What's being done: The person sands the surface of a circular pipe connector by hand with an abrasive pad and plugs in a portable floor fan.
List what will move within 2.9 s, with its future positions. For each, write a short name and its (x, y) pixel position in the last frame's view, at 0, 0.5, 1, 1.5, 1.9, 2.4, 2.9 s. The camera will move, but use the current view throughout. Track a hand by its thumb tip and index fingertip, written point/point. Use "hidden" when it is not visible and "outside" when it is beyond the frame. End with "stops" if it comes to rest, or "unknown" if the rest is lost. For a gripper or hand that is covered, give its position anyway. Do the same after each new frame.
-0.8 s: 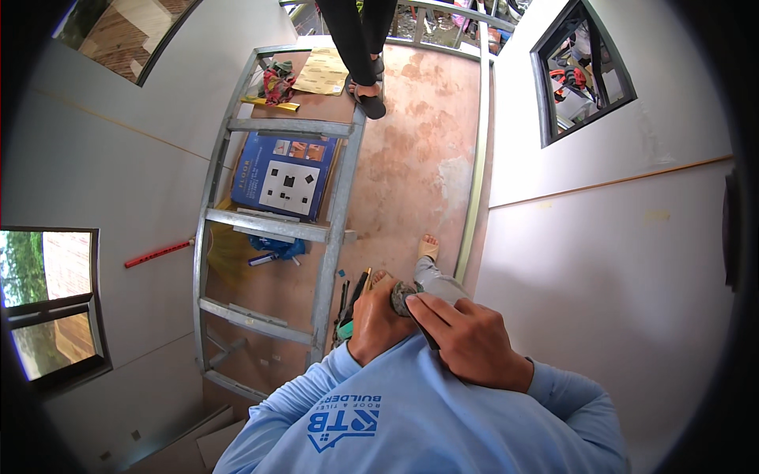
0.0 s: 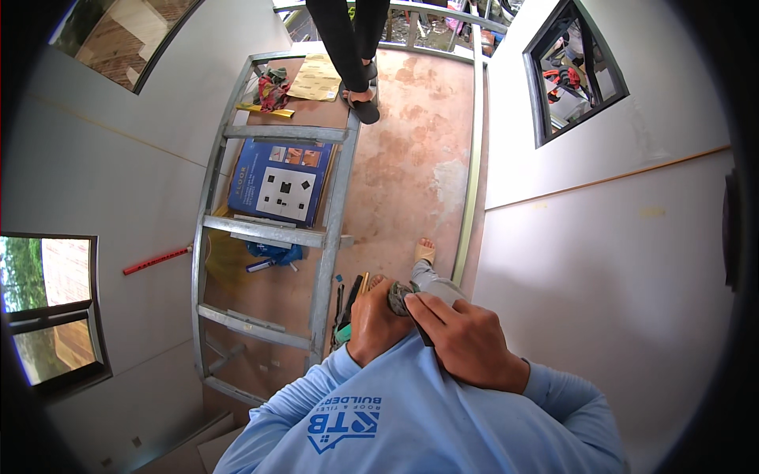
dark flat abrasive pad: (421, 328) (418, 321) (423, 320) (411, 330) (405, 324) (447, 295) (420, 317)
left hand: (416, 304)/(405, 294) (420, 307)/(406, 296) (420, 327)/(409, 302) (419, 330)/(412, 310) (421, 318)/(416, 298) (427, 329)/(411, 308) (417, 330)/(418, 302)
right hand: (432, 330)/(415, 298) (432, 321)/(412, 290) (442, 321)/(412, 299) (423, 335)/(405, 311) (417, 330)/(399, 301) (440, 293)/(422, 267) (432, 321)/(409, 300)

